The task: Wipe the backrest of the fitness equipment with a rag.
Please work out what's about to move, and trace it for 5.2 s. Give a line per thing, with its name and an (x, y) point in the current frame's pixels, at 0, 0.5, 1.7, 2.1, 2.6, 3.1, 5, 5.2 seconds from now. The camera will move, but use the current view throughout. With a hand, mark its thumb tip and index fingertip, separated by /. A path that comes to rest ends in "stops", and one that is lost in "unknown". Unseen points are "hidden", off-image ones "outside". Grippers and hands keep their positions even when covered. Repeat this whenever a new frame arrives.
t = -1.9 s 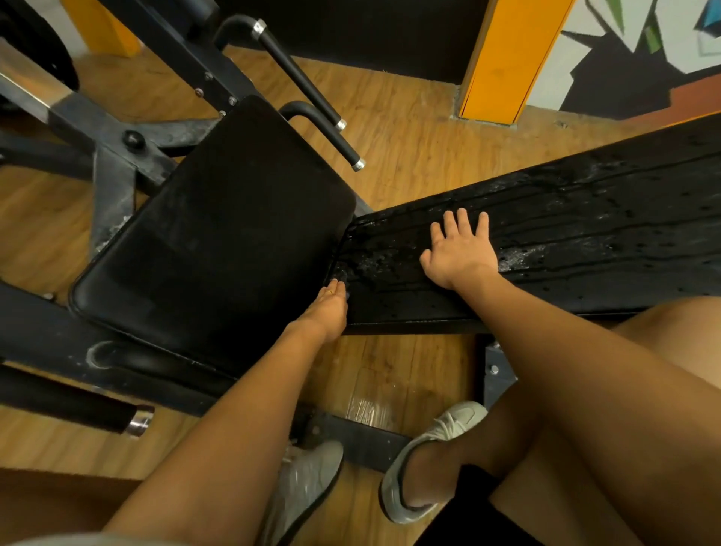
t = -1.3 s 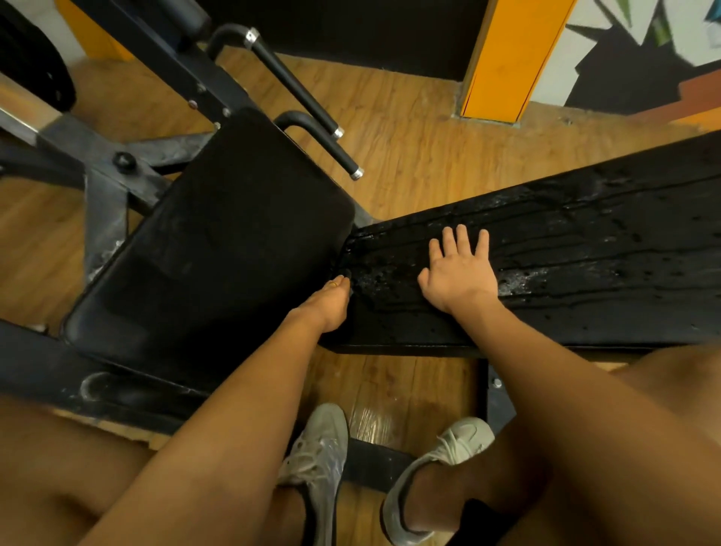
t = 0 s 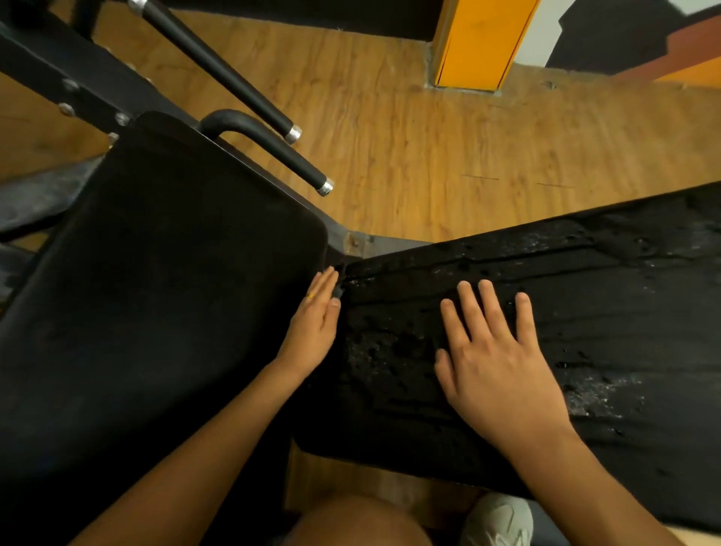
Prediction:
dark gray rag with purple patch: (338, 288) (328, 302) (330, 298) (334, 273) (322, 321) (320, 361) (369, 404) (370, 418)
left hand: (336, 297)/(336, 269) (331, 310)/(323, 282) (324, 310)/(327, 282) (327, 288)/(329, 262) (315, 334)/(316, 303) (313, 375)/(313, 337) (353, 449)/(366, 402) (356, 465)/(369, 415)

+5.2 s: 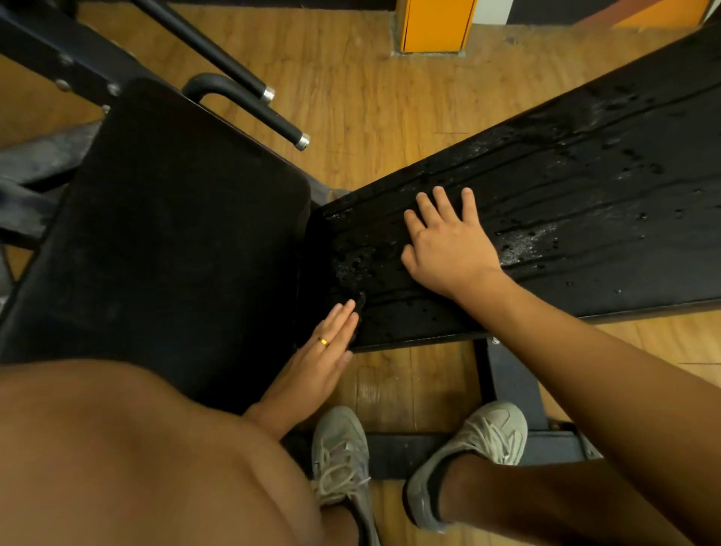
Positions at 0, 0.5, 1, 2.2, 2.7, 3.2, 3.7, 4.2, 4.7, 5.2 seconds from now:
dark gray rag with purple patch: (356, 313) (398, 319) (369, 337) (383, 339) (399, 333) (417, 326) (471, 320) (566, 297) (637, 294) outside
left hand: (349, 352)/(354, 309) (383, 345)/(399, 302) (387, 353)/(354, 284) (335, 351)/(321, 314) unknown
right hand: (405, 242)/(413, 205) (406, 244)/(410, 211) (404, 357)/(374, 313) (381, 349)/(386, 302) unknown

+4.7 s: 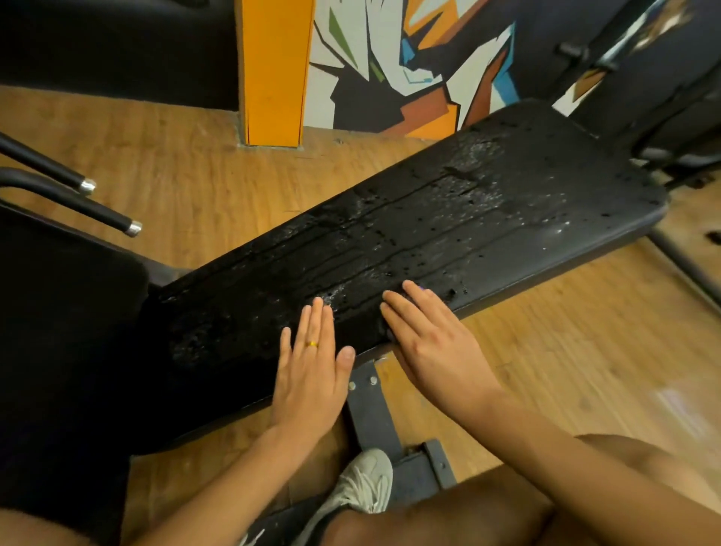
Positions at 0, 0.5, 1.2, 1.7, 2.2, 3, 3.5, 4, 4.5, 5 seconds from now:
dark gray rag with purple patch: (397, 325) (442, 306) (558, 247) (597, 232) (620, 199) (633, 164) (610, 144) (583, 126) (560, 115) (541, 111)
left hand: (345, 342)/(323, 305) (347, 343)/(325, 307) (345, 345)/(324, 307) (472, 268)/(448, 224) (474, 267)/(449, 226) (475, 264)/(450, 224) stops
right hand: (397, 338)/(390, 300) (438, 322)/(434, 282) (554, 258)/(556, 225) (592, 246)/(598, 205) (614, 205)/(618, 173) (602, 171)/(629, 129) (599, 156)/(595, 115) (580, 136)/(570, 107) (556, 120)/(552, 104) (538, 115)/(539, 112)

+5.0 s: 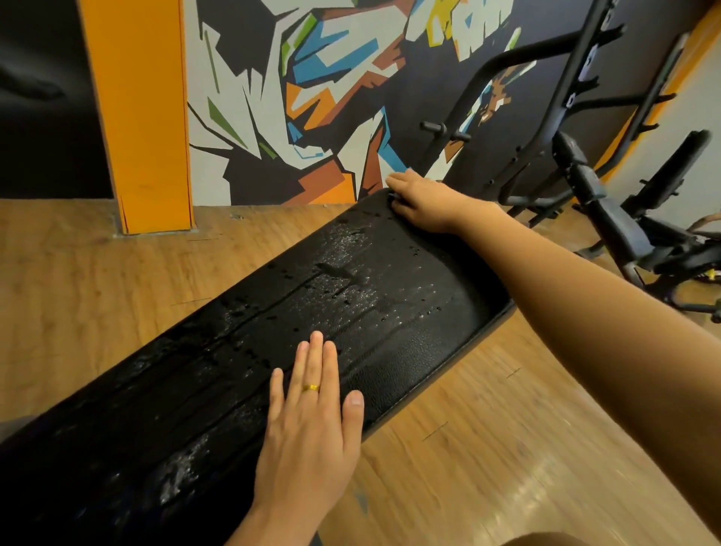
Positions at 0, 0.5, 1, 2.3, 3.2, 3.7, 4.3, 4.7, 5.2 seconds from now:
dark gray rag with purple patch: (398, 200) (406, 217) (426, 217) (399, 195) (349, 225) (338, 227) (296, 261) (282, 268) (267, 274)
left hand: (350, 391)/(325, 339) (350, 391)/(325, 340) (382, 271)/(365, 241) (388, 197)/(410, 182) (332, 234)/(352, 212) (320, 235)/(338, 214) (284, 268)/(303, 248) (265, 276)/(285, 256) (253, 285)/(273, 262)
right hand: (395, 204)/(397, 200) (406, 227)/(395, 205) (428, 266)/(455, 222) (428, 264)/(447, 222) (426, 264)/(446, 225) (428, 264)/(446, 227) (270, 460)/(263, 410) (265, 455)/(259, 405) (266, 453)/(259, 404)

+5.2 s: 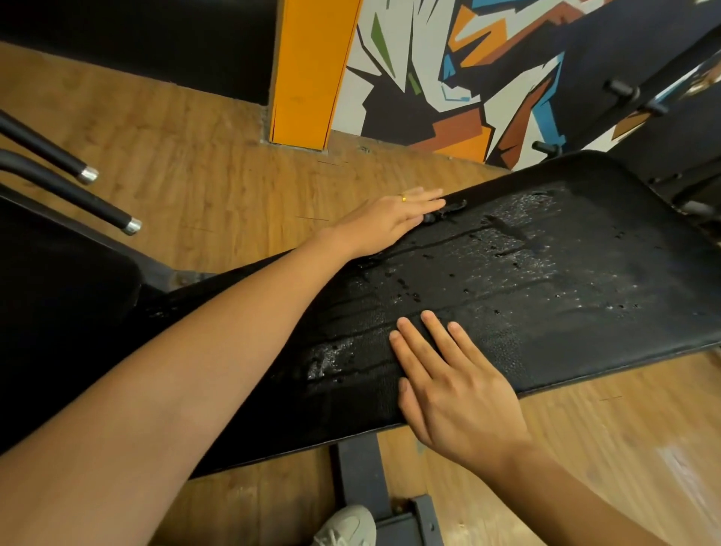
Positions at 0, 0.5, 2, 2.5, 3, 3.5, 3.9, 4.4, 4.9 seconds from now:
dark gray rag with purple patch: (433, 213) (395, 221) (221, 273) (157, 294) (178, 287) (146, 300) (144, 323) (148, 306) (139, 350)
left hand: (412, 220)/(437, 202) (377, 227)/(399, 208) (210, 283)/(224, 264) (143, 307)/(152, 290) (160, 297)/(171, 277) (133, 307)/(139, 290) (133, 335)/(138, 312) (140, 317)/(145, 294) (142, 361)/(145, 332)
right hand: (403, 377)/(401, 332) (402, 378)/(400, 332) (295, 398)/(306, 346) (285, 403)/(303, 351) stops

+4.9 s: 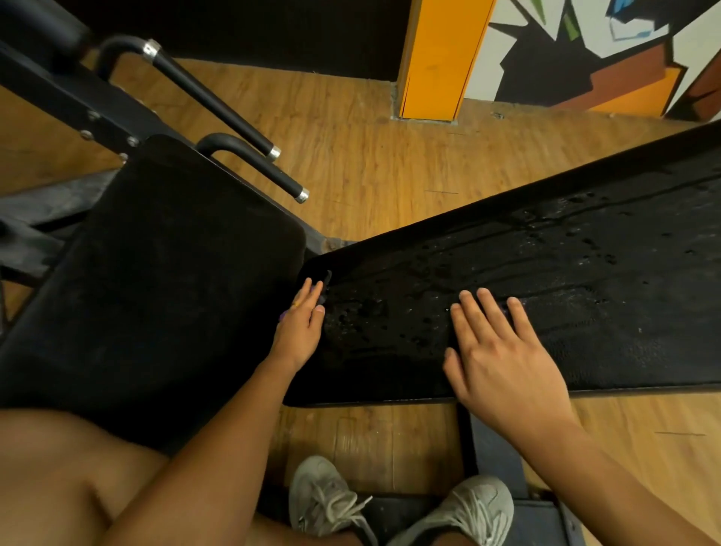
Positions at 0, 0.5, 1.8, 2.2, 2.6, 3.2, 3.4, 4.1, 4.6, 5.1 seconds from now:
dark gray rag with purple patch: (313, 297) (322, 272) (322, 299) (311, 374) (359, 353) (391, 356) (374, 374) (353, 381) (398, 371) (451, 369)
left hand: (319, 305)/(319, 283) (319, 280)/(322, 259) (323, 311)/(324, 287) (333, 361)/(326, 330) (365, 361)/(362, 329) (385, 364)/(381, 326) (338, 351)/(323, 326) (313, 353)/(292, 338) (314, 352)/(293, 338) (318, 345)/(293, 337)
right hand: (451, 349)/(466, 309) (452, 348)/(466, 309) (454, 347)/(465, 313) (454, 347)/(465, 312) (454, 348)/(466, 313) (454, 349)/(462, 312) (433, 362)/(433, 321) (347, 405)/(344, 367) (382, 400)/(396, 356) (432, 393)/(422, 346)

